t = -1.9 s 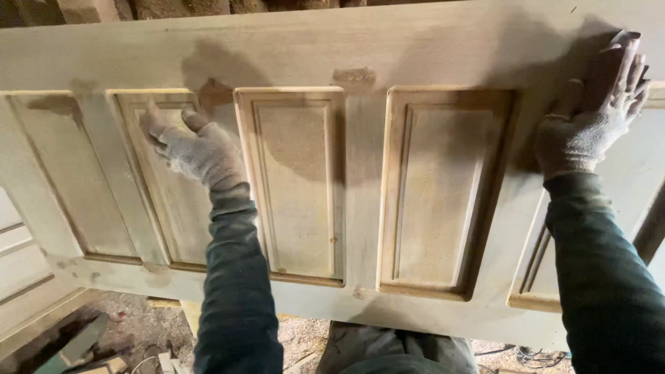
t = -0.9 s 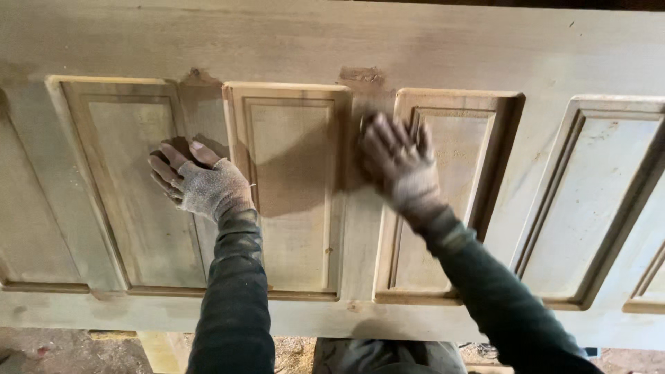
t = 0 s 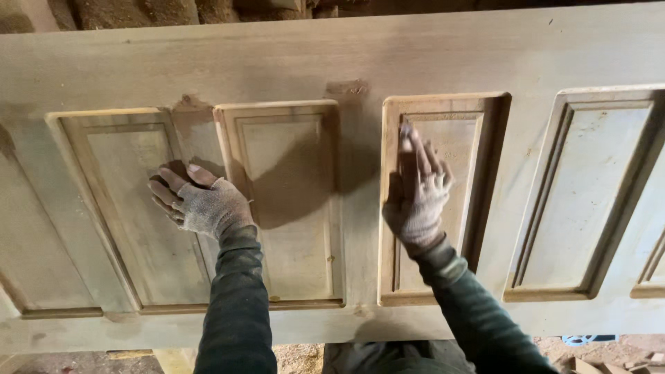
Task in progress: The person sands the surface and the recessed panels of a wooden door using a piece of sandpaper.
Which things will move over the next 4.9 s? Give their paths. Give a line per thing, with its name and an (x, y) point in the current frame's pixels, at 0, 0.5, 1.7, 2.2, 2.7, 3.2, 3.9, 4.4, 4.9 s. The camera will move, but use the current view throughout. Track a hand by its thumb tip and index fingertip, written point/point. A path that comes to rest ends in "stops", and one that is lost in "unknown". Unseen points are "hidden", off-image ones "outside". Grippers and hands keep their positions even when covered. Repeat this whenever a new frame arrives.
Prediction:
folded reddish-brown sandpaper: (406, 140) (407, 143) (373, 71) (334, 69) (283, 67) (363, 148) (356, 59) (265, 75) (327, 76)
right hand: (387, 175)/(393, 138) (399, 153)/(397, 125) (367, 113)/(356, 74) (333, 113)/(321, 72) (278, 117)/(268, 73) (361, 167)/(352, 135) (353, 105)/(340, 68) (275, 127)/(259, 87) (322, 127)/(322, 77)

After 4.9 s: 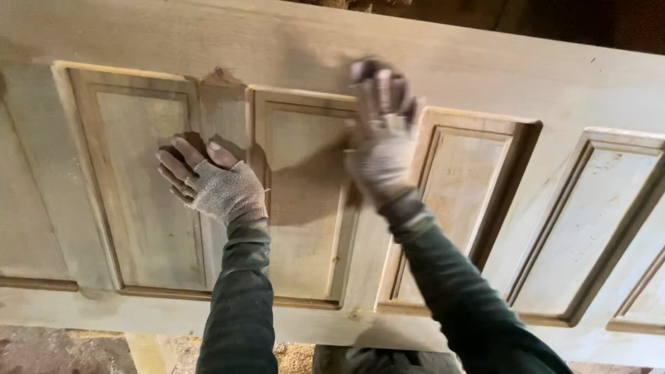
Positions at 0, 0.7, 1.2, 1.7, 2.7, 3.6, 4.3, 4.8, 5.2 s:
folded reddish-brown sandpaper: (374, 77) (337, 88) (393, 110) (388, 109) (358, 307) (364, 293) (365, 296) (368, 287) (362, 283)
left hand: (211, 147)/(175, 142) (212, 147)/(174, 143) (211, 144)/(176, 142) (209, 147)/(176, 145) (334, 251)/(303, 238) (222, 280)/(193, 276) stops
right hand: (356, 127)/(371, 77) (323, 154)/(323, 96) (371, 153)/(367, 124) (382, 159)/(369, 128) (357, 327)/(349, 311) (354, 318)/(352, 300) (358, 325)/(355, 303) (356, 312)/(356, 294) (358, 311)/(352, 290)

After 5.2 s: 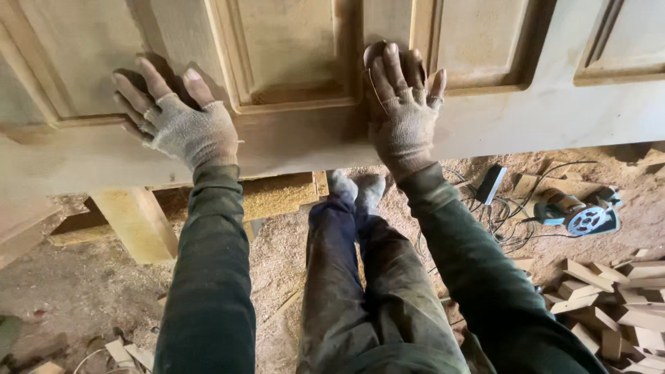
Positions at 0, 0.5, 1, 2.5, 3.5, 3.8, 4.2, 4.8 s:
folded reddish-brown sandpaper: (387, 60) (382, 102) (353, 115) (198, 130) (206, 138) (213, 159) (224, 156) (210, 95)
left hand: (188, 73)/(137, 61) (190, 68)/(141, 54) (176, 81)/(125, 49) (30, 70)/outside (30, 69)/outside (29, 68)/outside (32, 70)/outside (35, 66)/outside
right hand: (385, 117)/(374, 69) (386, 136)/(379, 92) (365, 153)/(347, 113) (199, 158)/(170, 117) (206, 167)/(178, 126) (211, 185)/(182, 147) (224, 181)/(194, 141) (206, 146)/(182, 95)

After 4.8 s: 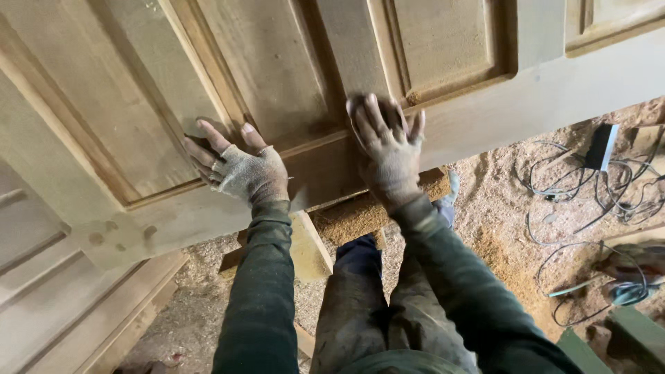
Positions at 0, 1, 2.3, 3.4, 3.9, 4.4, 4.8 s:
folded reddish-brown sandpaper: (370, 111) (409, 108) (424, 93) outside outside (385, 9) outside
left hand: (243, 127)/(198, 124) (244, 129)/(198, 126) (242, 24)/(197, 12) outside outside outside outside
right hand: (364, 160)/(354, 116) (402, 161)/(405, 103) (397, 110)/(397, 103) outside outside (372, 45)/outside outside

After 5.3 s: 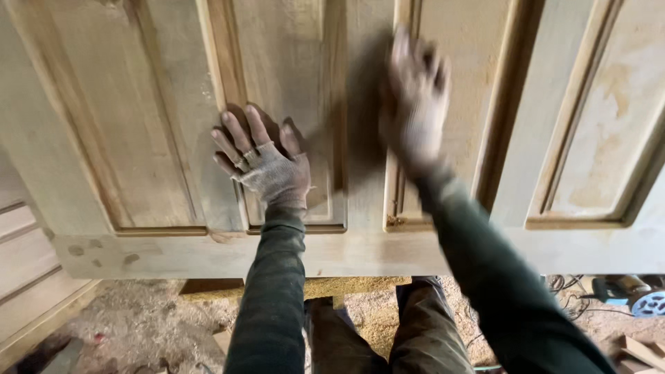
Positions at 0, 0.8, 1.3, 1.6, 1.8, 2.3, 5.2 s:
folded reddish-brown sandpaper: (409, 50) outside outside outside outside outside outside
left hand: (285, 126)/(246, 108) outside outside outside outside outside unknown
right hand: (390, 92)/(393, 50) outside outside outside outside outside outside

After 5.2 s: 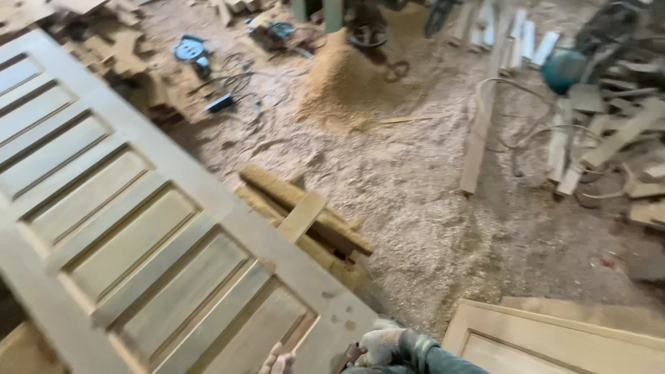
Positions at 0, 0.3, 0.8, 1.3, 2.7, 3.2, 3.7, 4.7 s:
folded reddish-brown sandpaper: (351, 355) outside (328, 368) (347, 345) (344, 336) (347, 339) (345, 342) (327, 337)
right hand: (362, 360)/(361, 358) outside outside/(323, 373) (349, 355)/(345, 355) (346, 345)/(347, 348) (348, 348)/(350, 347) (346, 351)/(345, 351) (331, 344)/(337, 346)

